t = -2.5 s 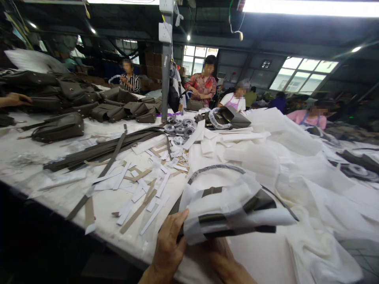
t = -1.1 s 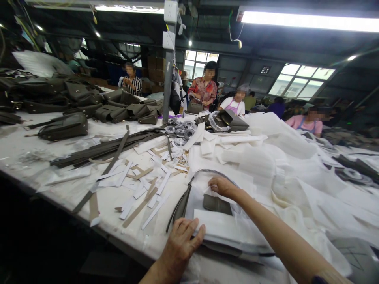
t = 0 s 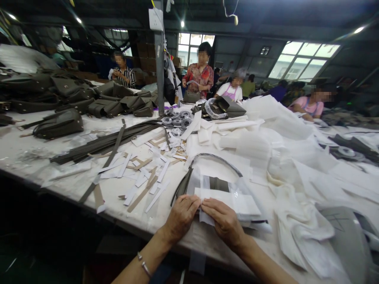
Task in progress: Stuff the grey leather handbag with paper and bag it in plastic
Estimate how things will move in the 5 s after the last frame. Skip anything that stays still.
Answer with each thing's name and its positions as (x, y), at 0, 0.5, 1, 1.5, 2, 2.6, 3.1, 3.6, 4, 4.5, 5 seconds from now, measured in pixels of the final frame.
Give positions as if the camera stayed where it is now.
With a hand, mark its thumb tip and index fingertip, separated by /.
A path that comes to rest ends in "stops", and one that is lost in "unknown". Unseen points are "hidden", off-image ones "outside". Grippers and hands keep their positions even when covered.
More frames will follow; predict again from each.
left hand: (194, 207)/(202, 201) (194, 209)/(204, 203) (196, 208)/(203, 208) (197, 210)/(204, 205) (197, 208)/(205, 209) (200, 216)/(206, 210) (199, 197)/(200, 202) (206, 212)/(211, 203) (204, 211)/(212, 204) (202, 212)/(210, 208) unknown
right hand: (215, 212)/(200, 207) (211, 215)/(197, 210) (218, 210)/(211, 208) (207, 208)/(208, 214) (207, 258)/(197, 249) (211, 206)/(207, 210) (207, 195)/(207, 197) (209, 190)/(208, 190) outside outside outside

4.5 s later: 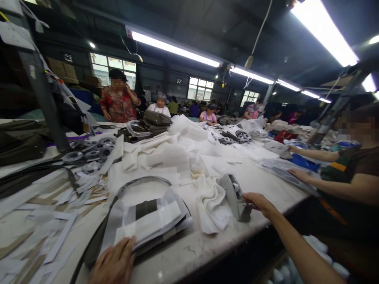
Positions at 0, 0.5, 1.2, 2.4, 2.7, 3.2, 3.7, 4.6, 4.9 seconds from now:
grey leather handbag with white wrapping: (146, 221) (144, 223) (141, 226) (131, 238) (136, 241) (132, 236) (134, 228) (74, 279) (74, 279)
piece of clear tape: (242, 196) (248, 195) hidden (124, 236) (126, 246) hidden hidden hidden hidden
small clear plastic sleeve: hidden hidden hidden hidden hidden (101, 201) (92, 205) (62, 221) (65, 239)
brown cardboard strip: hidden hidden hidden hidden hidden (103, 201) (92, 210) (49, 249) (20, 276)

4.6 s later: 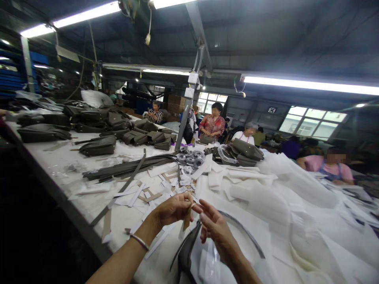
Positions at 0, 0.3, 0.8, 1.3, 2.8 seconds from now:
grey leather handbag with white wrapping: (214, 262) (214, 262) (214, 262) (214, 262) (217, 251)
small clear plastic sleeve: (193, 204) (195, 218) (197, 233) (204, 238) (219, 245)
brown cardboard strip: (187, 218) (178, 223) hidden hidden hidden
left hand: (191, 204)/(190, 204) (189, 204)/(189, 206) (201, 232)/(197, 227) (196, 253)/(199, 244) (214, 275)/outside
right hand: (201, 213)/(198, 202) (192, 229)/(193, 231) (196, 236)/(197, 241) (208, 230)/(208, 238) (232, 226)/(230, 233)

